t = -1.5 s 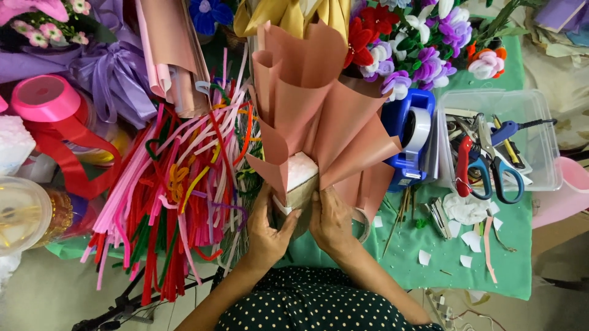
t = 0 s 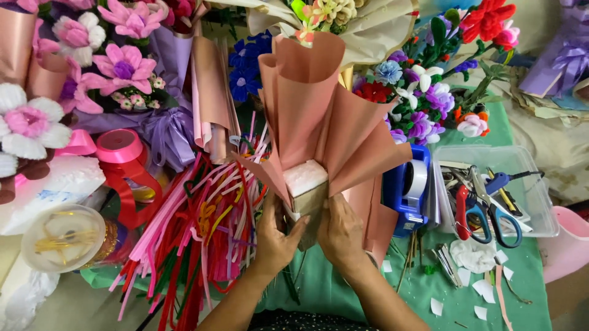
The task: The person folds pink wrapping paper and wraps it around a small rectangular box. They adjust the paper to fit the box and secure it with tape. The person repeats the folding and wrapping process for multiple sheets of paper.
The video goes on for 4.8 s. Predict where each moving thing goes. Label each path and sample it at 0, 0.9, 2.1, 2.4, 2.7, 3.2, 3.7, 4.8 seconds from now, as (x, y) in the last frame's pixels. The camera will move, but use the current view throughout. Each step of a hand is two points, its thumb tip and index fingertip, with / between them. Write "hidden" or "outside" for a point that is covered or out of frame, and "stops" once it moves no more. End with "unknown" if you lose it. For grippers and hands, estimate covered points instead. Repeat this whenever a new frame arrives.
small cardboard box with pink paper cones: (306, 190) (303, 209) (298, 205) (298, 207) (296, 206) (293, 207) (291, 206) (289, 217)
folded pink wrapping paper sheet: (370, 160) (359, 180) (347, 173) (345, 176) (342, 173) (333, 169) (329, 168) (323, 170)
left hand: (308, 217)/(279, 181) (309, 232)/(282, 199) (305, 227)/(279, 196) (304, 227)/(276, 197) (301, 227)/(272, 196) (300, 227)/(270, 198) (301, 226)/(269, 197) (289, 228)/(257, 204)
right hand: (332, 207)/(327, 210) (323, 224)/(322, 229) (319, 217)/(316, 222) (320, 220)/(317, 224) (317, 218)/(315, 222) (316, 217)/(313, 219) (314, 220)/(310, 219) (332, 218)/(323, 205)

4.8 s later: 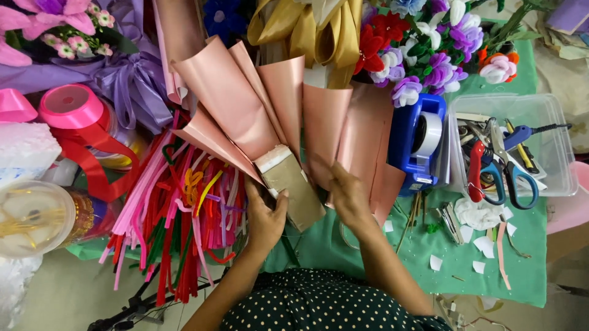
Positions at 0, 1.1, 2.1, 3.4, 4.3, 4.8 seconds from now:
folded pink wrapping paper sheet: (324, 129) (323, 190) (332, 188) (330, 182) (299, 171) (294, 149)
small metal stapler: (451, 223) (451, 223) (451, 223) (460, 219) (396, 141) (360, 171)
left hand: (287, 194)/(251, 169) (316, 208)/(313, 204) (327, 217)/(322, 225) (335, 201)/(336, 198) (305, 189)/(304, 194) (311, 175)/(310, 169)
right hand: (333, 181)/(324, 168) (344, 209)/(346, 178) (357, 185)/(371, 195) (449, 224)/(464, 218) (379, 158)/(387, 122) (370, 184)/(351, 186)

